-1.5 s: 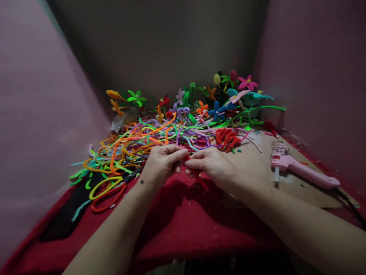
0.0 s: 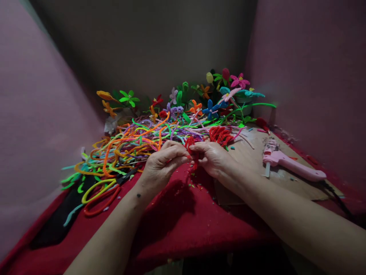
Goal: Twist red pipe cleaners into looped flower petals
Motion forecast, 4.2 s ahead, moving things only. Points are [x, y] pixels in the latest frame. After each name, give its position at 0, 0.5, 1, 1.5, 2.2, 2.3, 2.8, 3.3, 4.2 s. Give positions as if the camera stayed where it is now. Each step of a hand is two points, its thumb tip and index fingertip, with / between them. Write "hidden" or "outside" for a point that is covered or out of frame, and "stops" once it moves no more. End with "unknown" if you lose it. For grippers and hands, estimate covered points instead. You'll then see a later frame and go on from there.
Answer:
red pipe cleaner: [191, 148] [189, 148] [185, 150] [183, 154] [183, 149] [182, 148] [185, 150] [183, 153] [186, 147]
left hand: [189, 158]/[193, 161] [183, 156]/[187, 156] [180, 156]/[181, 159] [180, 165]/[183, 167] [180, 155]/[177, 156] [181, 157]/[179, 154] [190, 162]/[181, 165] [186, 161]/[181, 168] [182, 162]/[186, 150]
right hand: [192, 150]/[194, 150] [187, 153]/[188, 153] [186, 155]/[190, 158] [186, 162]/[188, 163] [184, 151]/[186, 152] [184, 151]/[185, 152] [187, 156]/[188, 154] [183, 163]/[185, 158] [189, 150]/[189, 152]

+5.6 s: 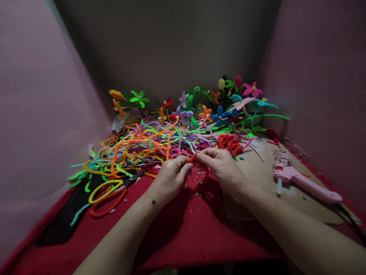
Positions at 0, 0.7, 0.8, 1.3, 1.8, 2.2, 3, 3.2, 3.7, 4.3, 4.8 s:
left hand: [193, 165]/[191, 174] [192, 167]/[189, 176] [192, 168]/[188, 178] [197, 169]/[194, 177] [187, 162]/[184, 168] [188, 161]/[184, 168] [194, 166]/[191, 168] [196, 167]/[193, 166] [196, 164]/[193, 162] [194, 166]/[196, 168] [185, 166]/[186, 168]
right hand: [196, 155]/[199, 163] [196, 158]/[195, 154] [195, 158]/[195, 159] [197, 155]/[199, 158] [193, 175]/[196, 180] [191, 180]/[185, 174] [193, 160]/[196, 168] [193, 161]/[197, 171] [194, 157]/[200, 171] [195, 159]/[197, 162] [194, 159]/[196, 163]

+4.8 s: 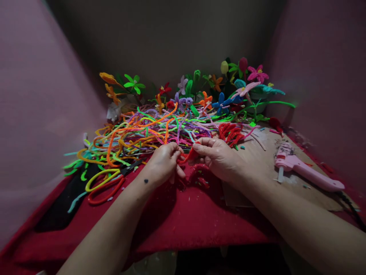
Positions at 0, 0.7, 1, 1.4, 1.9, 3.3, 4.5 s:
red pipe cleaner: [190, 154] [193, 152] [194, 148] [190, 153] [189, 153] [189, 151] [191, 150]
left hand: [183, 155]/[184, 157] [194, 158]/[194, 161] [193, 155]/[191, 161] [193, 150]/[193, 148] [190, 147]/[190, 148] [189, 157]/[188, 158] [191, 158]/[191, 158]
right hand: [193, 147]/[194, 151] [194, 146]/[195, 151] [193, 148]/[194, 150] [188, 158]/[191, 164] [190, 156]/[191, 163] [191, 156]/[189, 162] [194, 155]/[194, 159]

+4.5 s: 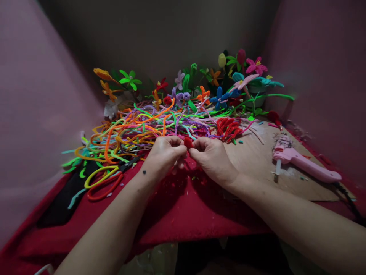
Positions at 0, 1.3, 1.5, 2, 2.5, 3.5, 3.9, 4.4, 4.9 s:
left hand: [188, 152]/[188, 153] [187, 152]/[184, 151] [187, 152]/[182, 151] [187, 150]/[182, 156] [187, 148]/[183, 147] [189, 139]/[187, 142] [190, 139]/[187, 146] [176, 127]/[181, 135] [184, 140]/[182, 146]
right hand: [191, 150]/[191, 153] [188, 156]/[191, 152] [190, 154]/[190, 150] [183, 154]/[187, 154] [183, 155]/[187, 155] [186, 152]/[192, 155] [184, 155]/[193, 160] [185, 152]/[191, 158] [185, 155]/[184, 154]

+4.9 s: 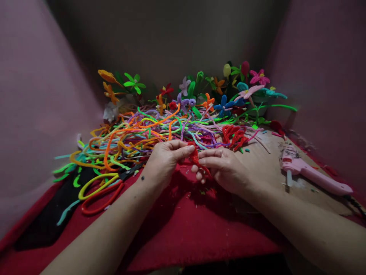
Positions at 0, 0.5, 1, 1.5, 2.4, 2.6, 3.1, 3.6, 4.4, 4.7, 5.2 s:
red pipe cleaner: [194, 155] [195, 148] [195, 146] [191, 151] [190, 153] [194, 154] [196, 155] [195, 154] [195, 159] stops
left hand: [197, 147]/[194, 153] [200, 156]/[198, 157] [201, 158]/[201, 159] [202, 162]/[195, 152] [198, 159]/[199, 161] [201, 160]/[202, 158] [197, 160]/[198, 164] [199, 161]/[196, 162] [196, 168]/[194, 164] stops
right hand: [198, 163]/[196, 162] [199, 154]/[200, 155] [202, 151]/[203, 152] [198, 157]/[200, 158] [196, 158]/[197, 161] [197, 157]/[199, 163] [198, 161]/[199, 162] [196, 161]/[199, 161] [193, 166]/[198, 166] [193, 169]/[198, 170] [193, 167]/[195, 167]

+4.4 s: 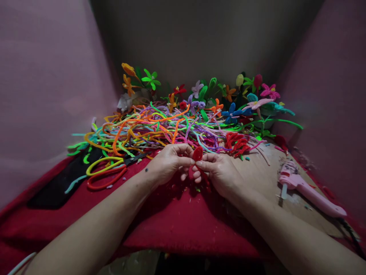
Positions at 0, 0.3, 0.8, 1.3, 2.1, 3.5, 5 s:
left hand: [196, 165]/[195, 161] [196, 168]/[195, 161] [196, 165]/[195, 160] [199, 159]/[205, 159] [202, 159]/[198, 165] [202, 158]/[201, 158] [201, 157]/[197, 157]
right hand: [194, 163]/[198, 164] [193, 165]/[198, 167] [194, 163]/[196, 164] [191, 168]/[191, 169] [191, 168]/[192, 171] [197, 164]/[201, 170] [206, 148]/[200, 158]

